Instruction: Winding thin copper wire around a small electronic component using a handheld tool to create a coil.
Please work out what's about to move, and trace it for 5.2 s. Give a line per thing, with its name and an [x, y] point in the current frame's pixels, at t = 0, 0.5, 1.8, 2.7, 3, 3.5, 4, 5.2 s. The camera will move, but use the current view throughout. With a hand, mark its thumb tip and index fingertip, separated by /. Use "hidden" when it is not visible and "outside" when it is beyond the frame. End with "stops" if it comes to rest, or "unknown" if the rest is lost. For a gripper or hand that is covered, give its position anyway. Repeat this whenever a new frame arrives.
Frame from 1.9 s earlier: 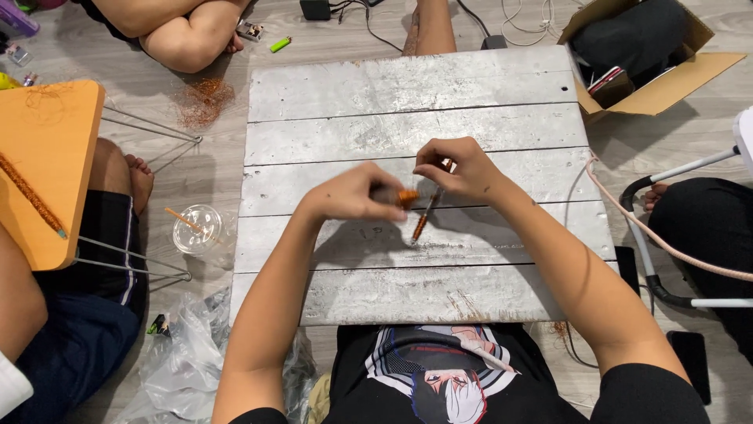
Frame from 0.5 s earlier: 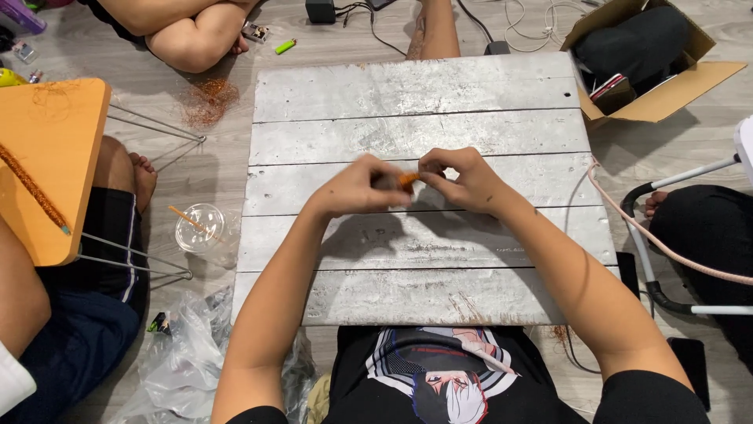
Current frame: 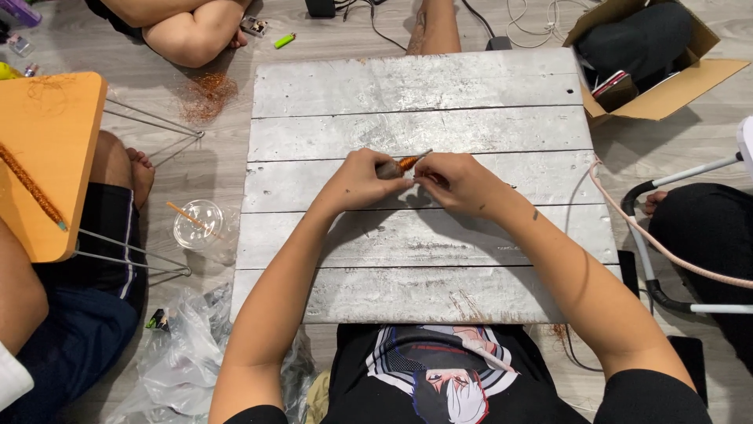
handheld tool with copper coil and metal tip: [398, 167] [399, 165] [397, 142] [413, 157] [406, 154] [400, 144] [361, 125] [342, 122]
thin rod wound with copper wire at both ends: hidden [470, 177] [456, 158] [445, 145] [443, 141] [435, 141] [430, 155] [438, 147]
left hand: [405, 188]/[397, 185] [412, 185]/[410, 175] [416, 152]/[404, 165] [426, 177]/[419, 173] [426, 167]/[421, 160] [417, 150]/[411, 145] [379, 123]/[376, 125] [351, 115]/[358, 125]
right hand: [420, 181]/[419, 176] [424, 167]/[424, 167] [430, 159]/[428, 156] [433, 161]/[435, 161] [433, 162]/[436, 156] [425, 158]/[425, 142] [441, 171]/[442, 146] [441, 146]/[449, 141]

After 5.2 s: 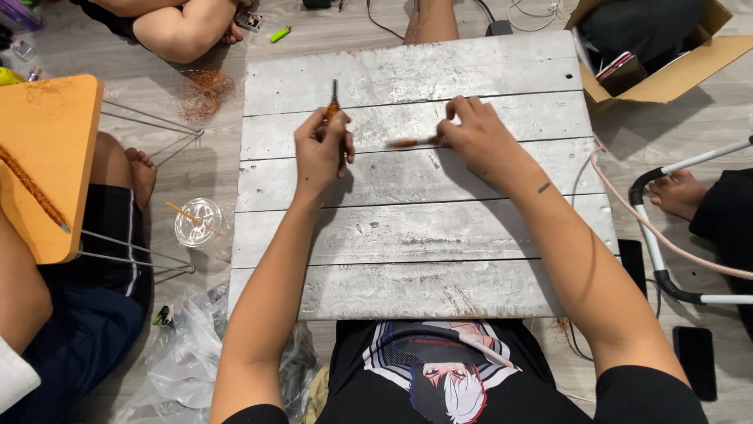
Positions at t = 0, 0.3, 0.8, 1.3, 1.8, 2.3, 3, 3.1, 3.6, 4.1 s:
handheld tool with copper coil and metal tip: [332, 120] [296, 109] [238, 111] [229, 110] [283, 102] [324, 103] [367, 140] [386, 171] [388, 141] [375, 149]
thin rod wound with copper wire at both ends: [433, 141] [468, 113] [511, 97] [526, 87] [499, 105] stops
left hand: [340, 113]/[348, 122] [298, 100]/[309, 109] [234, 95]/[249, 105] [220, 93]/[236, 102] [290, 93]/[295, 102] [328, 89]/[334, 100] [381, 151]/[383, 143] [391, 184]/[388, 176] [404, 161]/[382, 171] [387, 152]/[371, 173]
right hand: [437, 140]/[445, 135] [475, 110]/[482, 114] [520, 97]/[523, 98] [534, 90]/[541, 93] [509, 103]/[507, 108] outside [410, 136]/[407, 141] [407, 153]/[406, 154] [414, 150]/[407, 150] [316, 2]/outside

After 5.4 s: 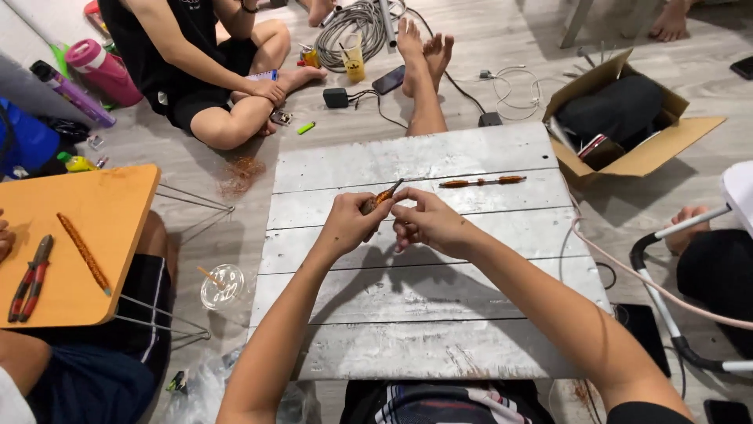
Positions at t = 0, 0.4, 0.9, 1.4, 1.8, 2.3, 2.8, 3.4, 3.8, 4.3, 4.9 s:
handheld tool with copper coil and metal tip: [378, 201] [376, 223] [380, 215] [371, 217] [376, 220] [373, 209] [380, 227] [373, 213] [390, 249] [383, 236] [373, 216]
thin rod wound with copper wire at both ends: [481, 183] [481, 183] [481, 183] [481, 183] [481, 183] [481, 183] [481, 183] [476, 176] [470, 183] [468, 193] [453, 199]
left hand: [395, 206]/[374, 234] [390, 231]/[370, 242] [392, 219]/[374, 232] [387, 217]/[384, 229] [390, 219]/[386, 228] [388, 212]/[384, 221] [394, 234]/[376, 248] [378, 226]/[368, 236] [394, 256]/[370, 266] [392, 245]/[377, 258] [388, 215]/[383, 226]
right hand: [392, 212]/[389, 205] [397, 234]/[394, 233] [404, 224]/[401, 223] [130, 383]/[32, 383] [146, 395]/[58, 395] [388, 218]/[401, 164] [396, 227]/[395, 231] [397, 223]/[395, 225] [394, 225]/[395, 224] [395, 233]/[396, 233] [392, 227]/[381, 218]

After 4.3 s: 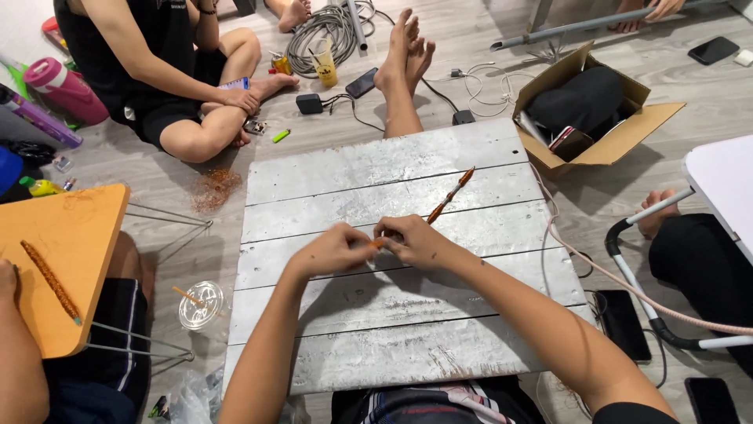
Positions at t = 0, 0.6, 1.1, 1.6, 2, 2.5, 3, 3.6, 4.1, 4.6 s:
handheld tool with copper coil and metal tip: [368, 244] [359, 225] [365, 226] [356, 225] [365, 215] [339, 210] [293, 200] [329, 209] [367, 234] [373, 233]
thin rod wound with copper wire at both ends: [449, 197] [433, 204] [433, 204] [433, 204] [433, 204] [423, 206] [455, 182] [449, 192] stops
left hand: [378, 252]/[364, 266] [374, 223]/[371, 234] [378, 227]/[377, 235] [372, 226]/[369, 240] [360, 227]/[368, 223] [343, 199]/[345, 214] [292, 185]/[304, 197] [342, 209]/[344, 215] [378, 241]/[368, 244] [385, 252]/[371, 248]
right hand: [380, 241]/[381, 240] [376, 234]/[365, 227] [319, 242]/[278, 281] [373, 218]/[372, 179] [347, 217]/[324, 244] [412, 215]/[412, 211] [443, 184]/[439, 182] [435, 190]/[431, 184] [391, 241]/[390, 244] [386, 243]/[388, 243]

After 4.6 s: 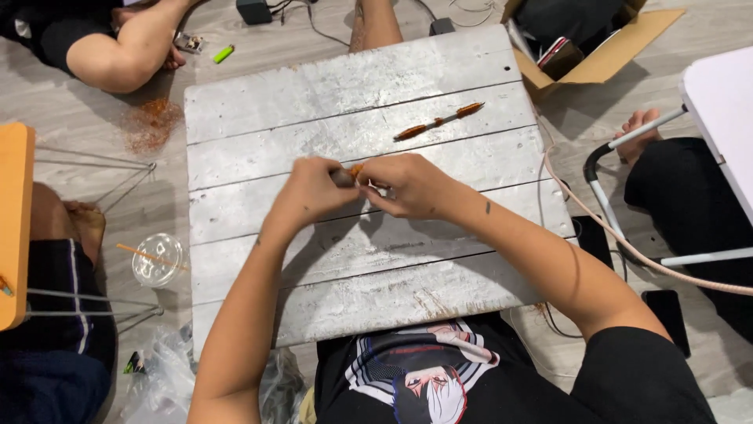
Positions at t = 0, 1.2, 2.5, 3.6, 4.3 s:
handheld tool with copper coil and metal tip: [347, 175] [370, 211] [356, 200] [345, 166] [344, 165]
thin rod wound with copper wire at both ends: [439, 121] [401, 136] [370, 162] [377, 210] [405, 204]
left hand: [362, 197]/[345, 193] [373, 228]/[355, 231] [366, 226]/[344, 226] [362, 189]/[349, 200] [359, 183]/[343, 193]
right hand: [364, 187]/[366, 187] [373, 171]/[375, 170] [372, 179]/[375, 180] [373, 182]/[372, 181] [369, 172]/[370, 173]

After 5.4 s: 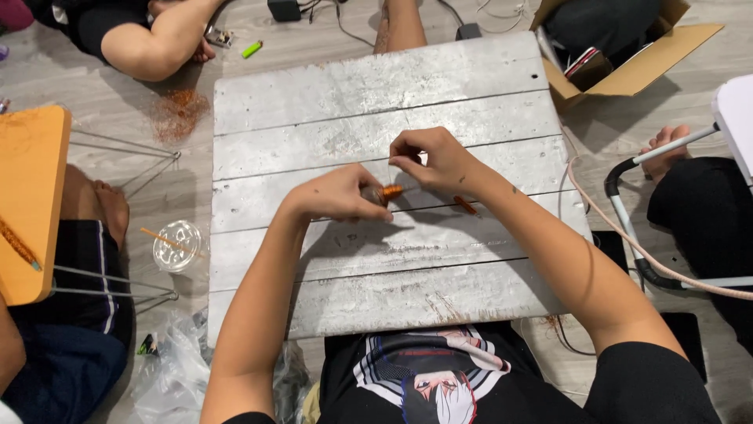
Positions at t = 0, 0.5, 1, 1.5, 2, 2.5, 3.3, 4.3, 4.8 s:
handheld tool with copper coil and metal tip: [382, 193] [366, 160] [384, 195] [366, 158] [348, 139] [298, 121] [241, 112] [197, 115] [241, 112]
thin rod wound with copper wire at both ends: [441, 183] [447, 173] [453, 164] [453, 156] [438, 153] [441, 137] [469, 116] [461, 110] [453, 111]
left hand: [385, 215]/[372, 216] [380, 180]/[363, 187] [388, 215]/[367, 219] [382, 172]/[377, 168] [360, 140]/[365, 145] [301, 112]/[309, 122] [241, 104]/[252, 114] [196, 100]/[212, 110] [256, 103]/[265, 113]
right hand: [395, 157]/[396, 158] [390, 170]/[388, 169] [392, 165]/[396, 166] [392, 173]/[392, 170] [405, 175]/[406, 155] [421, 140]/[419, 137] [445, 117]/[440, 113] [448, 110]/[433, 105] [434, 119]/[421, 111]

